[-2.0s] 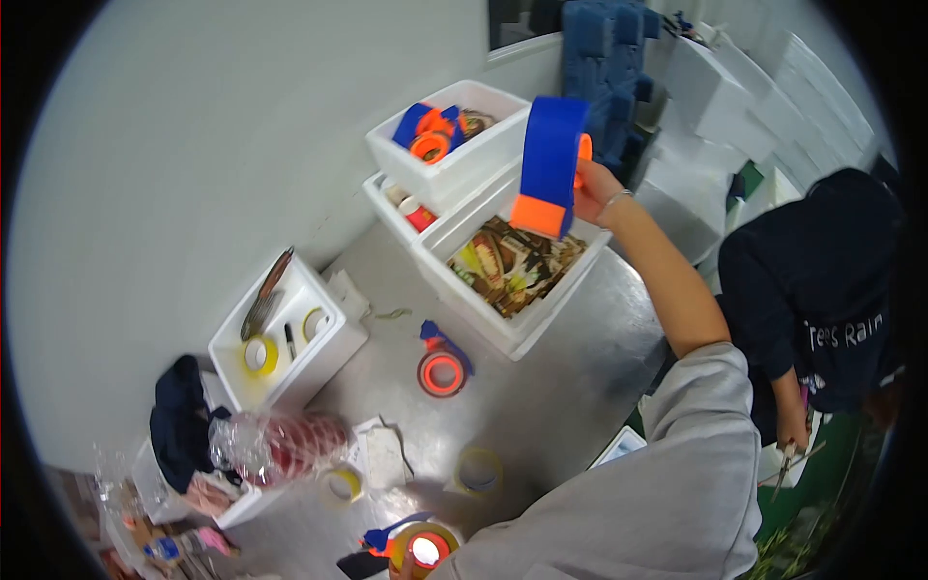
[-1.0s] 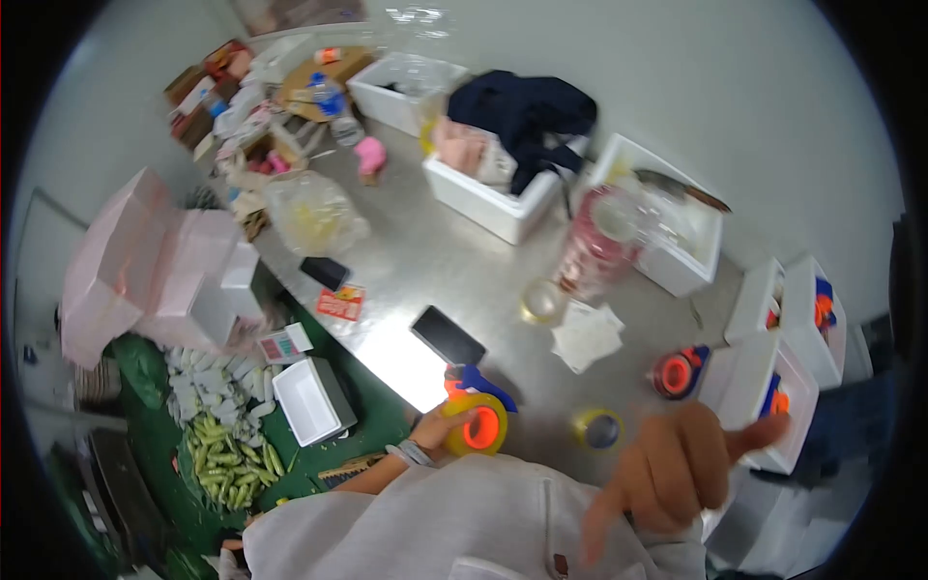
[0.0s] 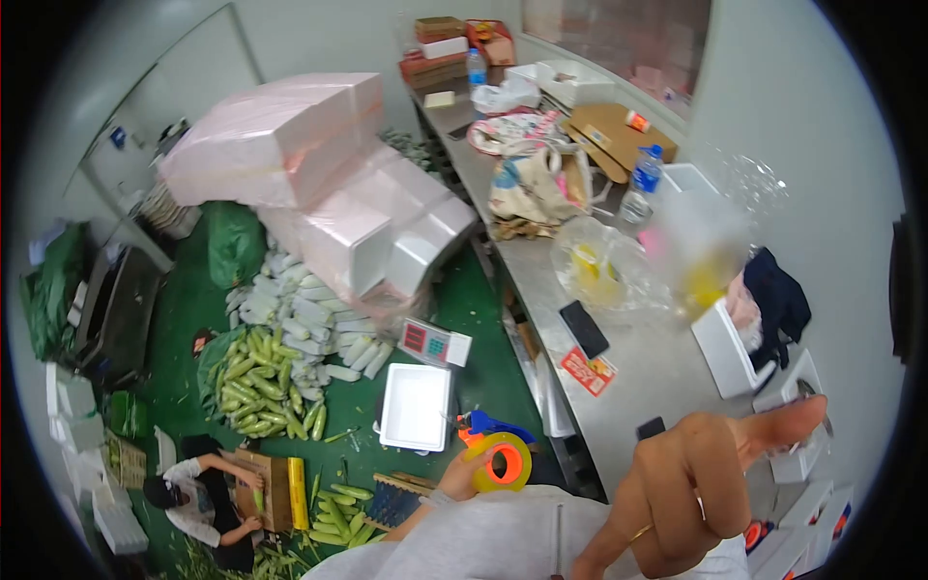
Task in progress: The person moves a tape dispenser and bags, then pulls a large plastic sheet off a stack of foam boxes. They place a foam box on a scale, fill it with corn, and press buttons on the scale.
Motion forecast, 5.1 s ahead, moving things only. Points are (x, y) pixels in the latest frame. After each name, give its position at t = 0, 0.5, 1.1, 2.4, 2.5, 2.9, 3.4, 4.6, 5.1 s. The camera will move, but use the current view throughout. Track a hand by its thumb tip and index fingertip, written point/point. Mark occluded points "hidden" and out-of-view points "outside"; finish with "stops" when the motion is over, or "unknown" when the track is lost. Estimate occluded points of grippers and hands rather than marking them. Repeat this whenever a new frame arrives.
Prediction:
tape dispenser with yellow tape roll: (497, 455) (413, 496) (418, 569) hidden hidden hidden hidden (657, 388) hidden
left hand: (491, 451)/(498, 443) (427, 470)/(430, 457) (413, 544)/(408, 529) unknown

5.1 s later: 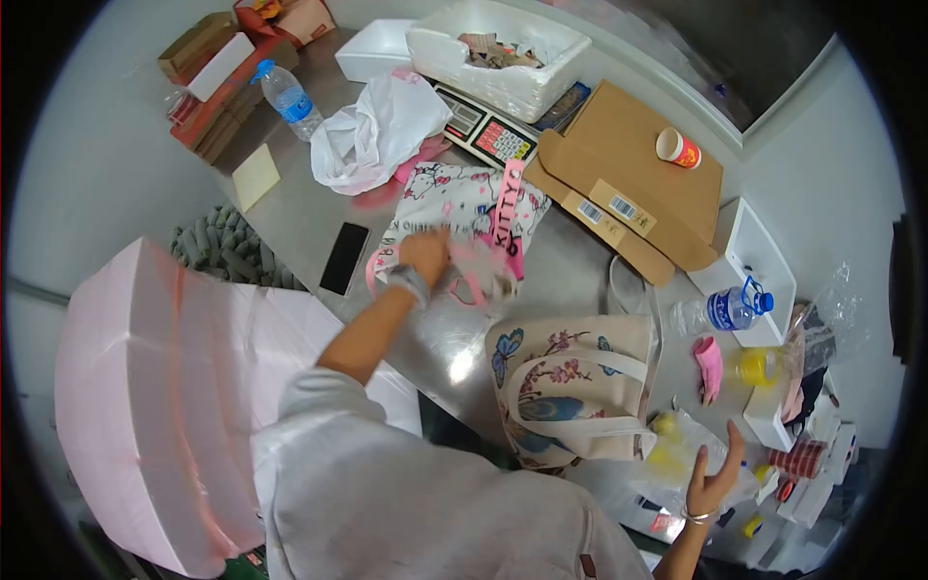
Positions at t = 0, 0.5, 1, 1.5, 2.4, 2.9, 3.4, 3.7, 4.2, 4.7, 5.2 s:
Hello Kitty bag with pink straps: (467, 220) (491, 194) (529, 222) (510, 236) stops
cream butterfly tote bag: (568, 389) (568, 378) (605, 339) (604, 241) (623, 264) stops
white plastic bag: (377, 133) (377, 133) (377, 133) (369, 115) (413, 94) stops
tape dispenser with yellow tape roll: hidden hidden hidden hidden outside outside (515, 10) (535, 6) (572, 24) (597, 20) (663, 83)
yellowish rubber glove: hidden hidden hidden hidden (466, 20) (467, 69) stops
pink and gray work glove: (481, 48) (481, 48) (481, 48) (481, 48) outside hidden hidden hidden hidden hidden (531, 30)
left hand: (441, 238)/(441, 224) (438, 149)/(442, 159) (523, 207)/(522, 187) (388, 137)/(388, 119) (438, 46)/(441, 42) outside outside outside outside outside outside
right hand: (717, 450)/(739, 428) (615, 420)/(647, 391) (639, 358)/(630, 325) (572, 152)/(576, 118) outside (548, 2)/(533, 3) (527, 9)/outside (551, 2)/outside (581, 23)/(579, 28) (600, 17)/(599, 23) (668, 82)/(664, 89)

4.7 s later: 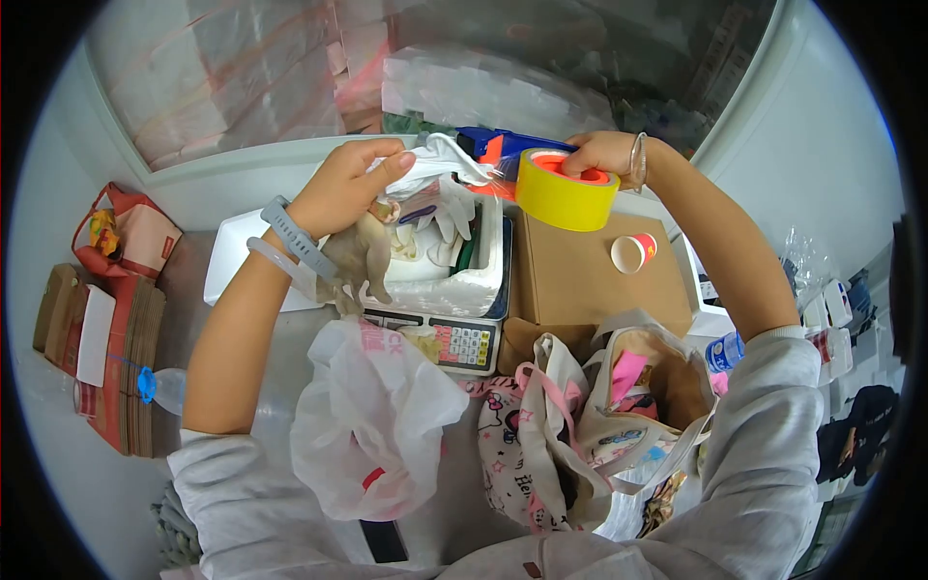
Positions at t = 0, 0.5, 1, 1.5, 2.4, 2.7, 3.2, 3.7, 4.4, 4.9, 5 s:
tape dispenser with yellow tape roll: (551, 180) (631, 230) (690, 336) (764, 401) (775, 555) outside outside outside outside outside outside
white glove: (432, 164) (325, 139) hidden hidden hidden hidden hidden hidden hidden hidden hidden
yellowish rubber glove: (423, 342) (423, 342) (425, 347) (407, 189) hidden hidden hidden hidden hidden hidden hidden
left hand: (414, 158)/(407, 179) (307, 140)/(311, 142) (419, 344)/(415, 327) (376, 210)/(368, 193) (794, 542)/(800, 547) (764, 573)/(769, 575) outside unknown
right hand: (563, 181)/(548, 176) (651, 230)/(638, 229) (717, 335)/(704, 313) (750, 408)/(733, 393) (759, 561)/(755, 546) outside/(721, 578) outside outside outside outside outside

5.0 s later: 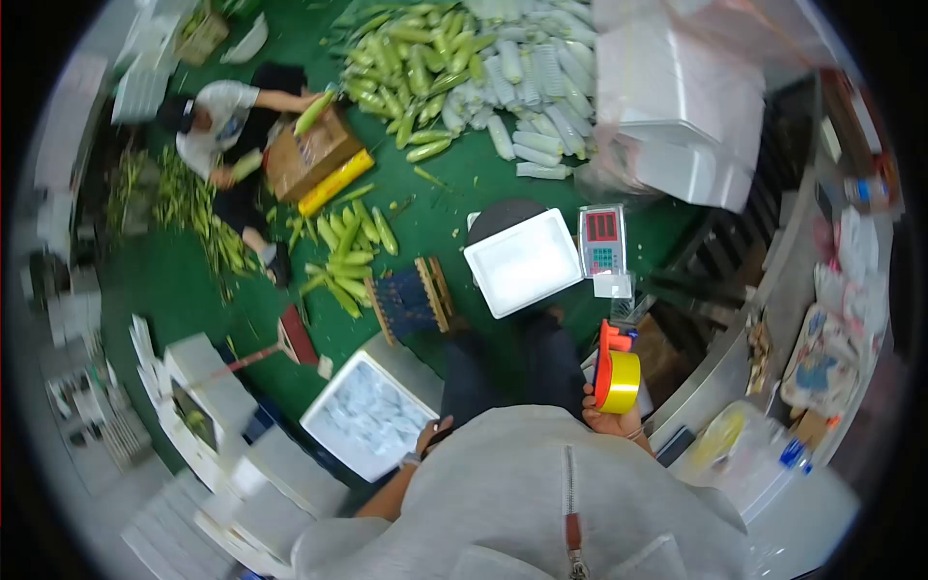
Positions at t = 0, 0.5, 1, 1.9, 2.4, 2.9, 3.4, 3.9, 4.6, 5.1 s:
tape dispenser with yellow tape roll: (616, 374) (603, 409) (548, 391) (551, 328) (551, 304) hidden hidden hidden hidden hidden
open pink plastic pack of foam boxes: (674, 116) (674, 116) (674, 116) (674, 116) (674, 116) (674, 116) (674, 116) (587, 27) (639, 35) (639, 40)
left hand: (444, 420)/(435, 418) (381, 409)/(373, 403) (365, 235)/(358, 226) (420, 298)/(423, 297) unknown
right hand: (618, 379)/(596, 365) (572, 412)/(569, 407) (515, 398)/(510, 398) (474, 318)/(470, 313) unknown

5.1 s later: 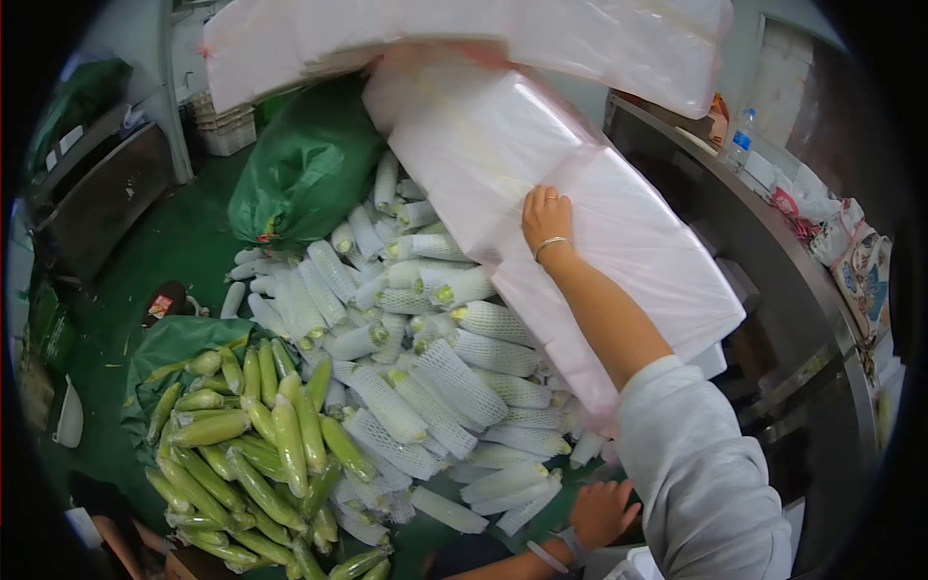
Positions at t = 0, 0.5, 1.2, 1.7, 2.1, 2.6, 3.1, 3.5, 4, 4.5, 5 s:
open pink plastic pack of foam boxes: (551, 232) (536, 218) (550, 221) (534, 200) (534, 200) (499, 170) (499, 176) (487, 131) (544, 144) (583, 105) (585, 47)
sealed pink plastic pack of foam boxes: (471, 36) (471, 36) (471, 36) (475, 22) (479, 10) outside stops
right hand: (530, 212)/(539, 201) (536, 171)/(542, 169) (517, 208)/(515, 199) unknown

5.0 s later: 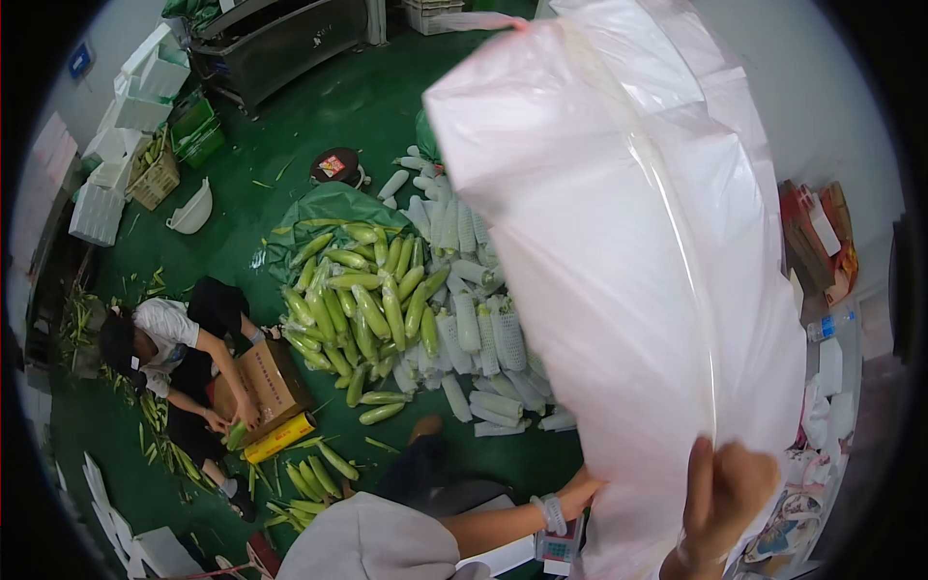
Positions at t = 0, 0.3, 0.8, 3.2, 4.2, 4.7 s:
open pink plastic pack of foam boxes: (631, 283) (569, 322) (591, 348) (555, 165) (557, 159) (608, 220)
white foam box: hidden hidden hidden (744, 208) (726, 300) (712, 372)
left hand: (614, 471)/(620, 454) (596, 546)/(608, 519) (578, 484)/(592, 473) (388, 333)/(391, 326) (476, 296)/(482, 263) (444, 418)/(449, 391)
right hand: (698, 440)/(715, 490) outside (468, 470)/(493, 470) (576, 325)/(598, 302) (648, 382)/(659, 393) (676, 446)/(696, 442)

